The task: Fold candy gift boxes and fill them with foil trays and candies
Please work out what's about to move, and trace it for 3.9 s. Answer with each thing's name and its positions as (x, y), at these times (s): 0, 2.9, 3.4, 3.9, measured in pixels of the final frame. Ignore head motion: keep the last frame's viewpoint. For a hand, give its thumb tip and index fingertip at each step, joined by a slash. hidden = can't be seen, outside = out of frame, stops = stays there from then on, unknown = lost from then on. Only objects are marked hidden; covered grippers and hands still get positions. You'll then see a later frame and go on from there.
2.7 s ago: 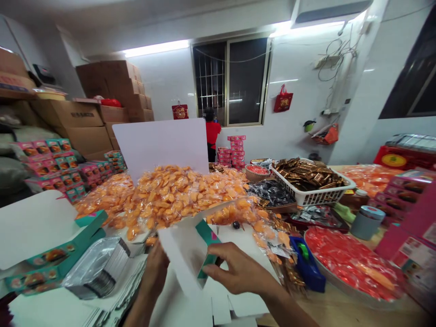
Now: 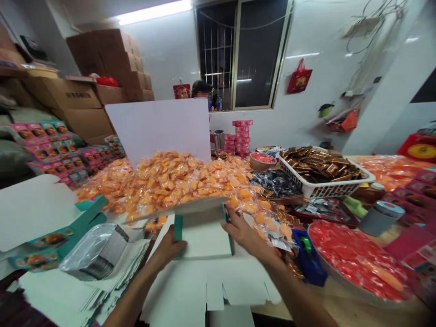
teal candy gift box: (201, 232) (204, 240) (188, 240) (188, 240)
steel mug with lid and black handle: hidden (297, 211) (258, 237) (211, 268)
left hand: (184, 241)/(181, 235) (229, 280)/(227, 265) (216, 227)/(223, 230) (186, 258)/(187, 275)
right hand: (221, 225)/(217, 209) (292, 208)/(268, 211) unknown

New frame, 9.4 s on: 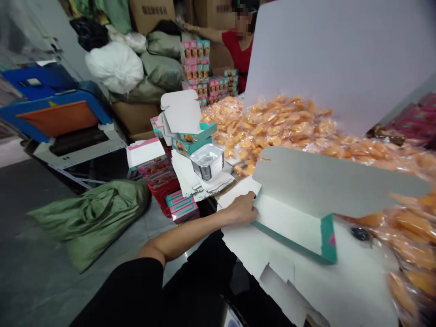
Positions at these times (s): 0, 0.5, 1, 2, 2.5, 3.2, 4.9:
teal candy gift box: (296, 213) (213, 90) (186, 123) (190, 116) stops
teal candy gift box: (307, 271) (307, 271) (307, 271) (307, 271) (307, 271) (307, 271) (313, 236)
left hand: (255, 210)/(256, 201) (210, 105)/(207, 109) (214, 128)/(204, 123) (243, 193)/(240, 190) (240, 189)/(236, 189) (246, 201)/(240, 194) (252, 203)/(255, 194)

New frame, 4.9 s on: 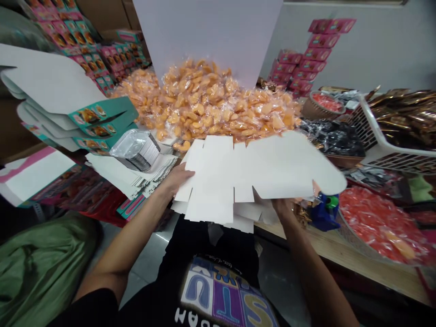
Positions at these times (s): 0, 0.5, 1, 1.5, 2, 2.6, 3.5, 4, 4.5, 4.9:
teal candy gift box: (242, 174) (211, 172) (211, 169) (215, 170) (229, 175) (237, 171) (243, 168) (244, 156) (226, 152) (228, 175)

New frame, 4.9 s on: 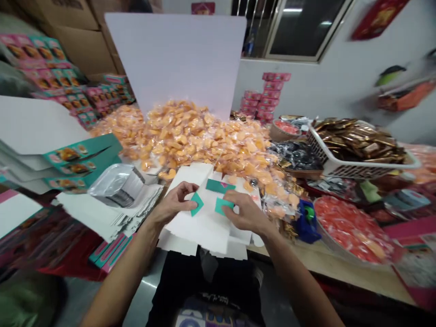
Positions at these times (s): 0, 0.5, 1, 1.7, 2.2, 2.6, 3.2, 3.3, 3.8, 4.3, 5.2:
teal candy gift box: (213, 207) (209, 187) (206, 192) (225, 212) (234, 199) (227, 183) (47, 130) (47, 130) (45, 134) (71, 136) (71, 136)
pink candy gift box: (204, 232) (204, 232) (204, 232) (204, 232) (204, 232) (204, 232) (204, 232) (204, 232) (204, 232) (204, 232) (209, 208)
left hand: (200, 202)/(192, 193) (197, 195)/(193, 184) (197, 196)/(184, 192) (195, 207)/(194, 194) (200, 215)/(199, 198) (206, 215)/(200, 205) (74, 133)/(70, 139) (72, 129)/(68, 135) (63, 118)/(58, 124) (179, 208)/(173, 203) (168, 222)/(151, 210)
right hand: (224, 208)/(232, 213) (218, 211)/(217, 204) (196, 240)/(185, 212) (235, 210)/(239, 191) (244, 199)/(257, 180) unknown

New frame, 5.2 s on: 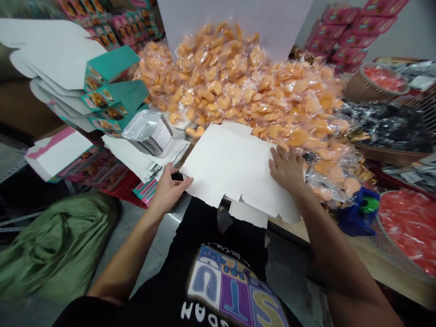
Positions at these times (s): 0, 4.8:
pink candy gift box: (238, 171) (238, 159)
left hand: (191, 177)/(176, 163) (214, 172)/(210, 179)
right hand: (270, 161)/(272, 150) (245, 191)/(244, 195)

